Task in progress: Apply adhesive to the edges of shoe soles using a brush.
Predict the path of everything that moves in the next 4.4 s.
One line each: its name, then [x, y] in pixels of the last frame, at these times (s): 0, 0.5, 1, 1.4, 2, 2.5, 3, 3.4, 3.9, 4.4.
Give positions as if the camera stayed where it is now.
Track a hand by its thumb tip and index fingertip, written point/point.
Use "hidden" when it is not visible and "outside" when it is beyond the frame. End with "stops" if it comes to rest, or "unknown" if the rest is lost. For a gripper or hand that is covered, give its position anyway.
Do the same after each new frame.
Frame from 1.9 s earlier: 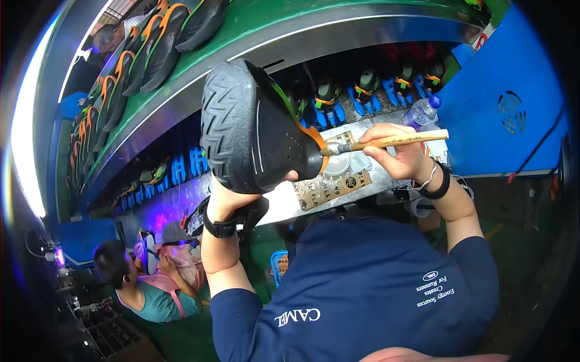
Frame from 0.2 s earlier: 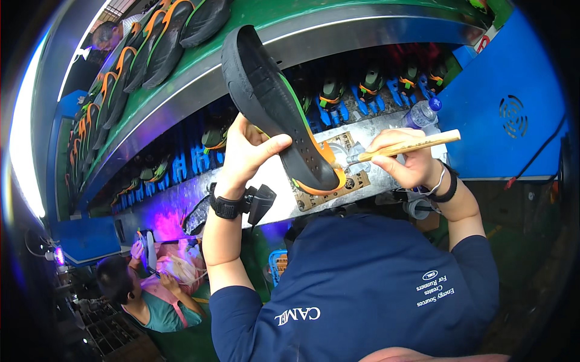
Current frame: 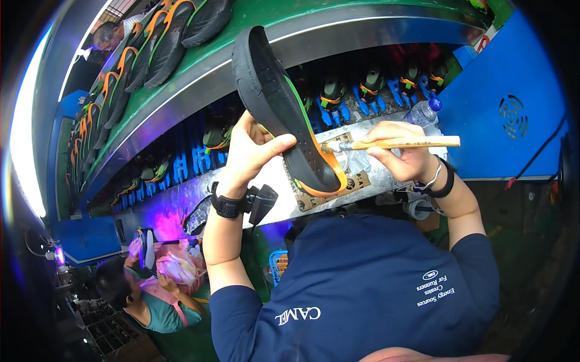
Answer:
wooden-handled glue brush: [391, 143] [392, 140] [400, 107] [496, 166] [489, 197] [484, 181] [482, 173] [463, 181] [367, 150] [368, 152]
black sole with orange heel trim: [285, 113] [297, 123] [314, 133] [380, 7] hidden hidden hidden hidden hidden hidden
black sole with orange heel trim: hidden hidden hidden outside hidden hidden outside outside [294, 188] [282, 190]
left hand: [293, 139]/[278, 104] [305, 147]/[291, 109] [318, 162]/[309, 119] outside/[405, 1] outside outside outside outside [255, 176]/[294, 154] [265, 176]/[282, 175]
right hand: [370, 152]/[367, 144] [366, 146]/[365, 140] [380, 109]/[379, 100] [495, 168]/[495, 159] [491, 197]/[490, 191] [483, 178]/[483, 171] [482, 174]/[480, 165] [457, 179]/[456, 172] [360, 154]/[361, 153] [361, 159]/[361, 157]

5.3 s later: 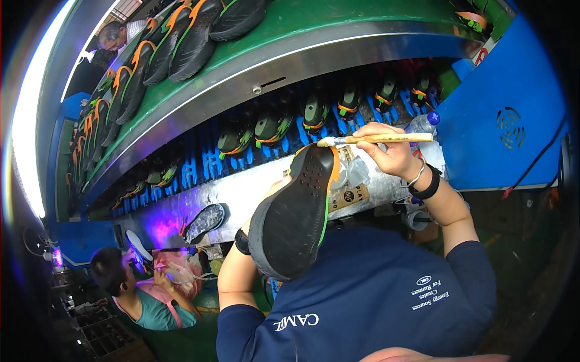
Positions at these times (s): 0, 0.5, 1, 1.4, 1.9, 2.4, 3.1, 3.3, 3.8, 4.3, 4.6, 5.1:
wooden-handled glue brush: [376, 138] [386, 156] [391, 160] [388, 152] [388, 193] [383, 199] [455, 140] [473, 182] [476, 187] [480, 209] [471, 176] [461, 169]
black sole with orange heel trim: [297, 208] [298, 206] [301, 206] [302, 204] [300, 203] [300, 204] [310, 134] outside outside outside outside outside
black sole with orange heel trim: [238, 16] [238, 16] [238, 16] [238, 16] [238, 16] [238, 16] [238, 16] [238, 16] [238, 16] [238, 16] [238, 16] outside
left hand: [287, 178]/[305, 179] [294, 171]/[308, 158] [298, 171]/[306, 150] [306, 170]/[309, 138] [303, 162]/[311, 141] [303, 167]/[307, 141] [301, 90]/[318, 80] outside outside outside [333, 12]/outside [240, 0]/outside
right hand: [361, 145]/[357, 137] [370, 164]/[366, 156] [379, 162]/[375, 155] [372, 160]/[368, 154] [373, 207]/[368, 196] [367, 213]/[361, 205] [452, 143]/[451, 130] [474, 184]/[473, 174] [476, 188]/[474, 181] [481, 208]/[481, 203] [471, 177]/[469, 171] [461, 168]/[457, 161]

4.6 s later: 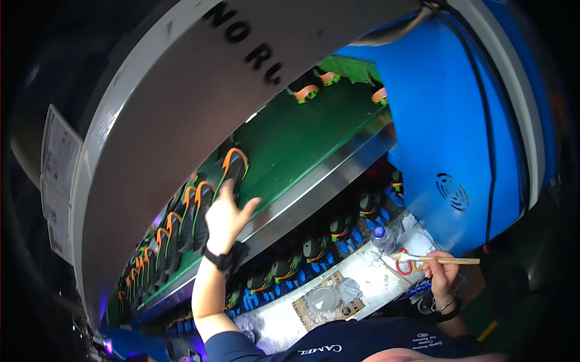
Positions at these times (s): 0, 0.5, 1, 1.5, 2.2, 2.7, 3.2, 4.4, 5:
wooden-handled glue brush: [435, 259] [411, 265] [406, 273] [413, 276] [337, 286] [339, 285] [315, 291] [318, 302] [313, 300]
black sole with orange heel trim: [232, 176] [209, 190] [215, 195] [197, 208] [225, 316] [221, 319] [222, 309] [215, 308] [214, 306]
left hand: [258, 202]/[229, 182] [208, 205]/[185, 196] [234, 205]/[218, 205] [206, 197]/[179, 173] [239, 329]/[244, 300] [242, 331]/[242, 306] [260, 320]/[247, 294] [256, 318]/[238, 293] [254, 308]/[248, 281]
right hand: [434, 260]/[432, 255] [409, 266]/[406, 260] [405, 274]/[401, 268] [411, 277]/[408, 270] [334, 291]/[334, 289] [333, 292]/[335, 290] [310, 296]/[307, 291] [309, 311]/[303, 307] [305, 306]/[300, 302]

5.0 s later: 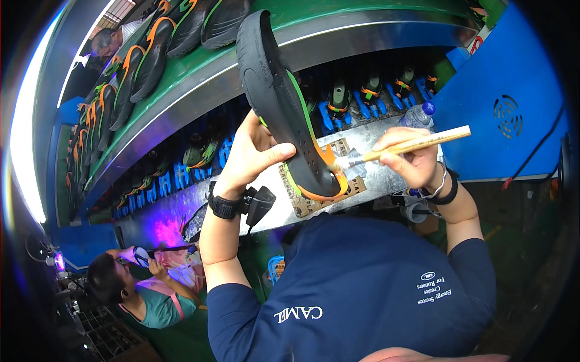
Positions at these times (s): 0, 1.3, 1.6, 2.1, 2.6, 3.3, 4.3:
wooden-handled glue brush: [401, 148] [404, 105] [397, 146] [413, 160] [482, 192] [483, 195] hidden
black sole with orange heel trim: [285, 109] [316, 134] [312, 124] [310, 98] [403, 7] hidden hidden
left hand: [295, 149]/[284, 104] [322, 173]/[311, 115] [318, 165]/[303, 105] [319, 151]/[302, 84] outside/[418, 10] outside outside
right hand: [383, 155]/[379, 148] [381, 104]/[381, 95] [373, 148]/[373, 139] [393, 168]/[391, 160] [485, 192]/[483, 187] [485, 196]/[482, 190] unknown

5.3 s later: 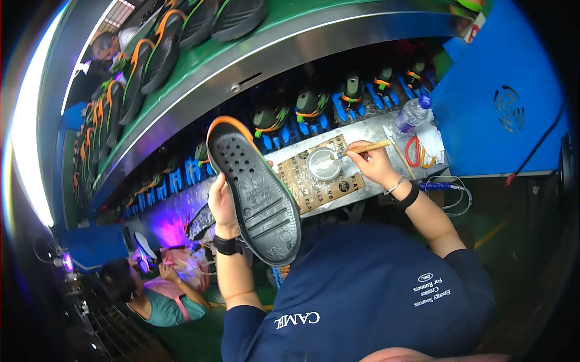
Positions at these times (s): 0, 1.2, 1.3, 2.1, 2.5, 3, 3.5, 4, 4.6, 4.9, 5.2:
wooden-handled glue brush: [358, 151] [355, 136] [354, 136] [358, 150] [367, 131] [371, 128] [364, 130] [361, 142] [348, 171] [344, 194] [346, 161]
black sole with orange heel trim: [254, 190] [267, 212] [264, 212] [238, 208] [242, 204] [241, 200] [249, 199] [253, 193] [247, 192] stops
left hand: [219, 171]/[252, 155] [272, 175]/[294, 176] [271, 174]/[293, 176] [260, 158]/[285, 162] [270, 155]/[288, 144] [268, 153]/[288, 135] [274, 151]/[287, 127] [270, 148]/[277, 119] [267, 148]/[274, 117] [266, 142]/[272, 111] [268, 149]/[279, 121]
right hand: [350, 155]/[350, 151] [341, 144]/[338, 135] [340, 143]/[336, 135] [343, 158]/[338, 151] [353, 137]/[351, 128] [361, 135]/[357, 124] [346, 135]/[345, 124] [343, 147]/[339, 139] [333, 176]/[329, 170] [324, 207]/[319, 197] [333, 168]/[328, 162]

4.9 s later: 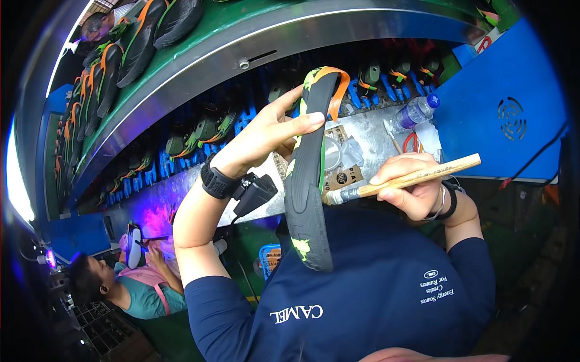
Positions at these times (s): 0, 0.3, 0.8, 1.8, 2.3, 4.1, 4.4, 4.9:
wooden-handled glue brush: [403, 179] [403, 147] [415, 112] [492, 175] [484, 198] [358, 146] [363, 149] [401, 133]
black sole with orange heel trim: [312, 167] [316, 171] [308, 165] outside hidden hidden hidden hidden
black sole with orange heel trim: outside outside outside outside outside [215, 172] [226, 143] [285, 116]
left hand: [319, 119]/[309, 88] [323, 126]/[319, 100] [315, 103]/[329, 108] outside outside [196, 194]/[245, 148] [249, 175]/[232, 139] [297, 166]/[279, 113]
right hand: [381, 192]/[377, 182] [389, 153]/[384, 147] [403, 112]/[405, 101] [493, 178]/[492, 169] [485, 194]/[484, 187] [350, 150]/[351, 147] [357, 155]/[356, 154] [390, 141]/[384, 132]

